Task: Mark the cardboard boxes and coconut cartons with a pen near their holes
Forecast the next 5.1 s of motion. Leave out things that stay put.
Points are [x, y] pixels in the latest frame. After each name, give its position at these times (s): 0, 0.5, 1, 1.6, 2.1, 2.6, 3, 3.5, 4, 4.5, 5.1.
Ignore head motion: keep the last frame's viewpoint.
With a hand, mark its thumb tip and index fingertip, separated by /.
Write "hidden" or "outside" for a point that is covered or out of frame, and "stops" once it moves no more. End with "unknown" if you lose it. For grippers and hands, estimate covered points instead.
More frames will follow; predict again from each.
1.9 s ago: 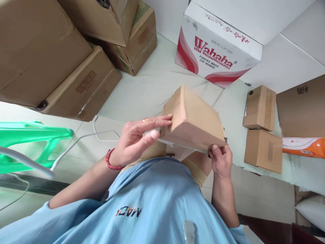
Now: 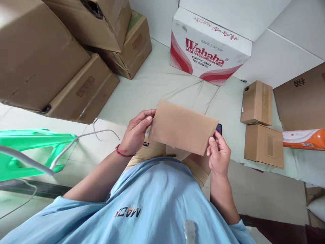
small plain cardboard box with a corner hole: [183, 128] [192, 119] [194, 127] [189, 137] [176, 131] [177, 127] [177, 121] stops
pen with a translucent barrel and black grip: hidden hidden hidden hidden hidden hidden hidden hidden [223, 149] [236, 159] [221, 151]
left hand: [152, 116]/[157, 114] [156, 127]/[166, 125] [157, 131]/[163, 120] [144, 129]/[154, 127] [151, 120]/[149, 116] [188, 158]/[196, 151] [184, 144]/[193, 141] [186, 141]/[193, 138] [190, 142]/[194, 137] [195, 143]/[194, 136] [195, 143]/[196, 136]
right hand: [210, 137]/[210, 130] [212, 143]/[212, 136] [222, 151]/[223, 139] [216, 151]/[223, 141] [210, 134]/[209, 129] [201, 141]/[202, 134] [199, 138]/[204, 130] [198, 141]/[200, 135] [223, 153]/[221, 146] [237, 152]/[227, 159] [205, 146]/[202, 144]

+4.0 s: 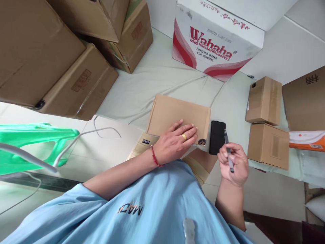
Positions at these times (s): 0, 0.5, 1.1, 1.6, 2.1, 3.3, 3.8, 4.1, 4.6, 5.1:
pen with a translucent barrel and black grip: [229, 150] [251, 161] [234, 152] [230, 147] [233, 146] [228, 151] [230, 152] [230, 153] [232, 153] [232, 149]
left hand: [193, 142]/[197, 137] [198, 143]/[197, 136] stops
right hand: [227, 154]/[225, 146] [243, 155]/[232, 161] [208, 146]/[206, 144] [209, 141]/[207, 141] [211, 140]/[209, 142] [206, 144]/[205, 144] [210, 142]/[209, 142] [210, 142]/[209, 142] [212, 143]/[211, 145] [212, 142]/[210, 147]

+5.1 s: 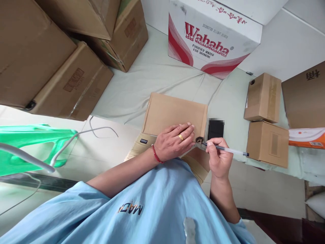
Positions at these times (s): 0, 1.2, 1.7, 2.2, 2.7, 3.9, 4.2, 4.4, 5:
pen with a translucent barrel and black grip: [225, 149] [218, 137] [220, 137] [230, 140] stops
black smartphone: [216, 131] [216, 131] [216, 131] [216, 131] [216, 131] [205, 148] [200, 148] [209, 146] [211, 137]
left hand: [194, 143]/[196, 135] [194, 143]/[195, 135] [195, 142]/[194, 135] [194, 142]/[194, 135] [194, 142]/[194, 135] [191, 142]/[194, 137] [191, 140]/[194, 136] [191, 141]/[194, 137] [150, 138]/[148, 141]
right hand: [209, 141]/[207, 146] [207, 133]/[205, 141] [208, 133]/[207, 141] [221, 139]/[227, 150] [214, 140]/[226, 136] [195, 156]/[215, 147] [190, 156]/[212, 147] [198, 152]/[220, 146] [207, 136]/[219, 132]

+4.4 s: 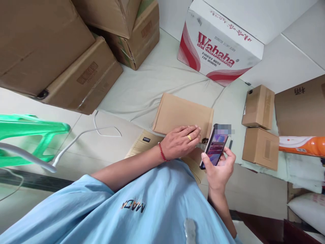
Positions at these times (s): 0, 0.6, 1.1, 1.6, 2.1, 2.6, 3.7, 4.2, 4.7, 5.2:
small plain cardboard box with a corner hole: [183, 117] [183, 117] [177, 121] [198, 122] [243, 116] [247, 92] stops
black smartphone: [215, 146] [213, 139] stops
long taped cardboard box with a corner hole: [107, 15] [107, 15] [107, 15] [107, 15] [107, 15] [107, 15] hidden hidden hidden [170, 43]
left hand: [197, 141]/[200, 137] [163, 136]/[160, 139] [154, 126]/[153, 118] [159, 120]/[160, 109] [158, 116]/[155, 116] [149, 115]/[145, 113] unknown
right hand: [203, 152]/[222, 147] [209, 138]/[219, 135] [199, 124]/[201, 112] [217, 140]/[213, 130] [253, 133]/[247, 132] [244, 117]/[245, 116] [174, 130]/[173, 123] [174, 130]/[173, 124] [174, 130]/[174, 124] [176, 130]/[173, 127]

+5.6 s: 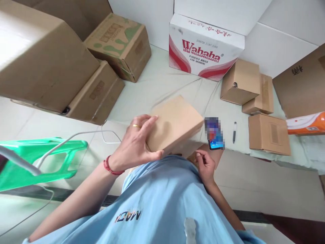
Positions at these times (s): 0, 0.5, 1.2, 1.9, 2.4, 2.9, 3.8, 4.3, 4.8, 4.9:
long taped cardboard box with a corner hole: [175, 125] [182, 146] [171, 129] [157, 120] [196, 130] [182, 126] [181, 140] [188, 130] [173, 131] [175, 133]
left hand: [164, 151]/[160, 117] [168, 154]/[170, 127] [164, 167]/[164, 148] [132, 128]/[144, 125] [163, 151]/[164, 137] [137, 129]/[157, 132] [149, 133]/[151, 129] [159, 146]/[161, 133] [154, 149]/[158, 141] [156, 147]/[161, 141]
right hand: [199, 153]/[196, 151] [208, 150]/[209, 140] [212, 148]/[209, 145] [185, 156]/[190, 139] [231, 153]/[221, 155] [205, 161]/[209, 150] unknown

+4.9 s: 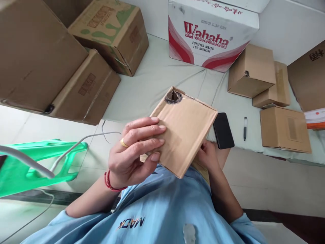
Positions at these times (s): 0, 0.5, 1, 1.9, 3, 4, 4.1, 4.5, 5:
pen with a translucent barrel and black grip: [245, 129] [245, 125] [270, 122] [207, 85] [213, 78] [276, 97] [258, 122] [246, 129] [244, 123]
long taped cardboard box with a corner hole: [182, 132] [192, 139] [195, 137] [193, 129] [194, 129] [194, 129] [194, 130] [197, 128] [197, 129]
left hand: [158, 151]/[165, 143] [191, 177]/[188, 160] [206, 179]/[196, 160] [198, 170]/[199, 150] [199, 172]/[198, 152] [195, 170]/[197, 149] [194, 170]/[197, 149] [196, 166]/[198, 146] [195, 167]/[199, 148]
right hand: [192, 141]/[190, 140] [245, 133]/[249, 132] [258, 117]/[263, 122] [191, 91]/[191, 102] [194, 78]/[196, 95] [268, 94]/[267, 90] [253, 115]/[252, 110] [250, 133]/[259, 123] [218, 135]/[228, 129]

